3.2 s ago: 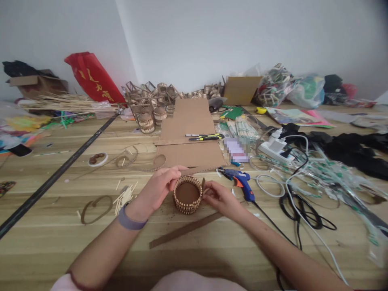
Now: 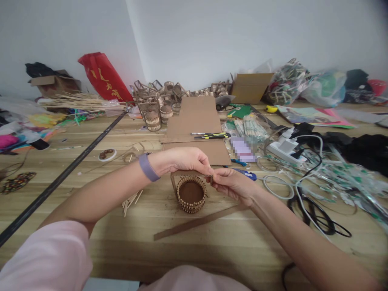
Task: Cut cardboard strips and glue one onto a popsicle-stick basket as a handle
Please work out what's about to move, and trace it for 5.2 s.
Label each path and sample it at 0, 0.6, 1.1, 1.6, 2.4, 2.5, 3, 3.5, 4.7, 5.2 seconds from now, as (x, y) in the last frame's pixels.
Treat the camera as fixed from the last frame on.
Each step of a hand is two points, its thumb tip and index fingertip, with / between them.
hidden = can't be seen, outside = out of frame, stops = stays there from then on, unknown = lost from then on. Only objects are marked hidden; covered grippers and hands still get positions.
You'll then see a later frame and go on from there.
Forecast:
left hand: (218, 181)/(209, 175) (214, 179)/(215, 180) (213, 176)/(215, 178) (215, 178)/(215, 179) (214, 177)/(215, 179) (214, 177)/(215, 179) (213, 181)/(214, 184) (212, 179)/(214, 183) (212, 181)/(209, 184) (213, 180)/(210, 184)
right hand: (211, 178)/(211, 183) (197, 187)/(199, 183) (212, 200)/(210, 200) (208, 203)/(207, 200) (207, 205)/(206, 201) (207, 205)/(206, 201) (207, 205)/(206, 201) (208, 204)/(206, 200) (207, 205)/(206, 199) (213, 184)/(205, 186)

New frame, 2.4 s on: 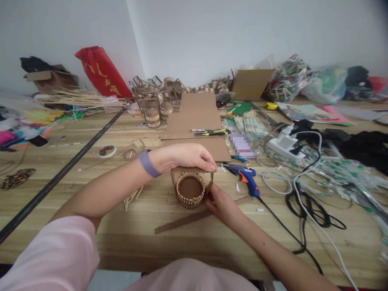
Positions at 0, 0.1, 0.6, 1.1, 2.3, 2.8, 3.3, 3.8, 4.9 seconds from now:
left hand: (215, 172)/(216, 174) (215, 172)/(216, 174) (214, 176)/(215, 178) (213, 174)/(215, 178) (213, 175)/(209, 179) (214, 175)/(211, 179) (213, 164)/(208, 172) (221, 177)/(203, 182) (213, 176)/(204, 181)
right hand: (207, 199)/(207, 196) (207, 200)/(206, 196) (207, 200)/(206, 196) (208, 199)/(207, 195) (208, 200)/(206, 194) (214, 178)/(206, 181) (213, 178)/(209, 183) (213, 179)/(206, 180) (214, 180)/(208, 186)

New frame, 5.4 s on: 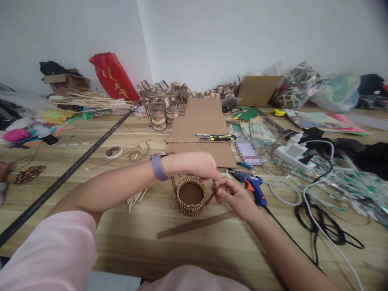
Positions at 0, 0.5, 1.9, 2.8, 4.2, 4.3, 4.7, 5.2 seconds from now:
short cardboard strip: (212, 194) (210, 191) (210, 188) stops
left hand: (219, 181)/(205, 183) (218, 183)/(206, 187) (178, 160)/(193, 163) (184, 208)/(180, 171) (190, 218)/(181, 172) (192, 216)/(180, 171) (173, 198)/(170, 184) (211, 191)/(207, 193)
right hand: (216, 190)/(216, 190) (212, 191)/(210, 188) (207, 193)/(207, 193) (207, 192)/(208, 194) (207, 191)/(208, 192) stops

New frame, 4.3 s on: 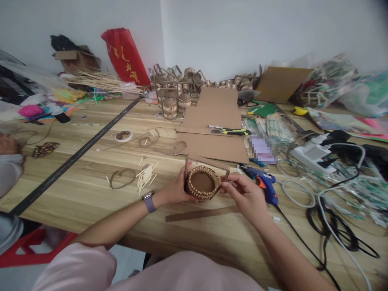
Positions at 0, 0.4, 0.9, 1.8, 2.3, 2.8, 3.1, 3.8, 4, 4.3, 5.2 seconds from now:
short cardboard strip: (226, 177) (224, 178) (225, 178) hidden hidden hidden hidden (247, 201) (246, 202) (241, 198) (233, 192)
bent cardboard handle strip: (208, 162) (207, 162) (207, 162) (233, 169) (236, 171) (236, 170) (231, 169) (227, 170) (227, 170) (216, 163) hidden
left hand: (201, 205)/(191, 161) (186, 186)/(184, 172) (227, 183)/(220, 185) (230, 168)/(221, 174) (229, 169)/(222, 176) (231, 169)/(224, 176) (231, 171)/(225, 177) (230, 171)/(228, 176) (233, 170)/(232, 176) (235, 168)/(233, 172) (236, 174)/(233, 172)
right hand: (221, 182)/(221, 183) (223, 181)/(221, 182) (221, 183)/(220, 183) (278, 189)/(268, 181) unknown

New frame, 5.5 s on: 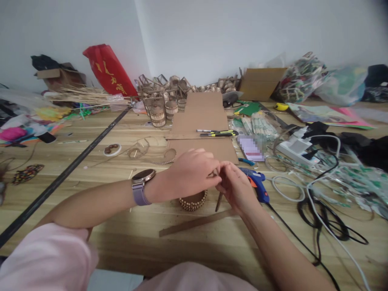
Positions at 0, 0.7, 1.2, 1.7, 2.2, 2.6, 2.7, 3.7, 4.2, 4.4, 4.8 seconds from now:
round popsicle-stick basket: (192, 200) (192, 200) (192, 200) (192, 200) (192, 200) (192, 200) (192, 200) (193, 190) stops
short cardboard strip: (219, 199) (214, 197) (209, 193) (209, 190) hidden hidden hidden (213, 180) stops
left hand: (219, 177)/(212, 176) (214, 175)/(207, 175) (218, 176)/(206, 175) (216, 177)/(205, 176) (214, 177)/(205, 176) (211, 176)/(202, 177) (211, 177)/(203, 177) (194, 209)/(191, 176) (196, 210)/(193, 177) (196, 210)/(190, 176) (193, 208)/(189, 176)
right hand: (223, 166)/(218, 170) (222, 181)/(212, 175) (215, 184)/(212, 181) (210, 185)/(208, 184) (207, 185)/(207, 184) (208, 184)/(206, 180) (207, 183)/(206, 180) (209, 184)/(211, 185) (211, 182)/(214, 183) stops

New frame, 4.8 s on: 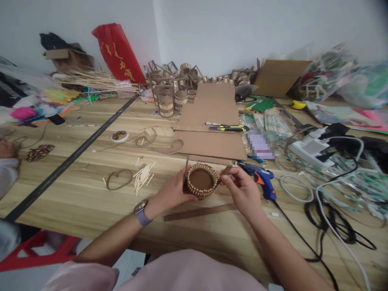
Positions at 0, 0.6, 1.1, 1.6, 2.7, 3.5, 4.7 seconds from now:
left hand: (198, 198)/(196, 167) (200, 200)/(194, 168) (186, 172)/(193, 172) (187, 173)/(193, 170) (201, 154)/(183, 163) (200, 154)/(185, 162) (190, 156)/(186, 155)

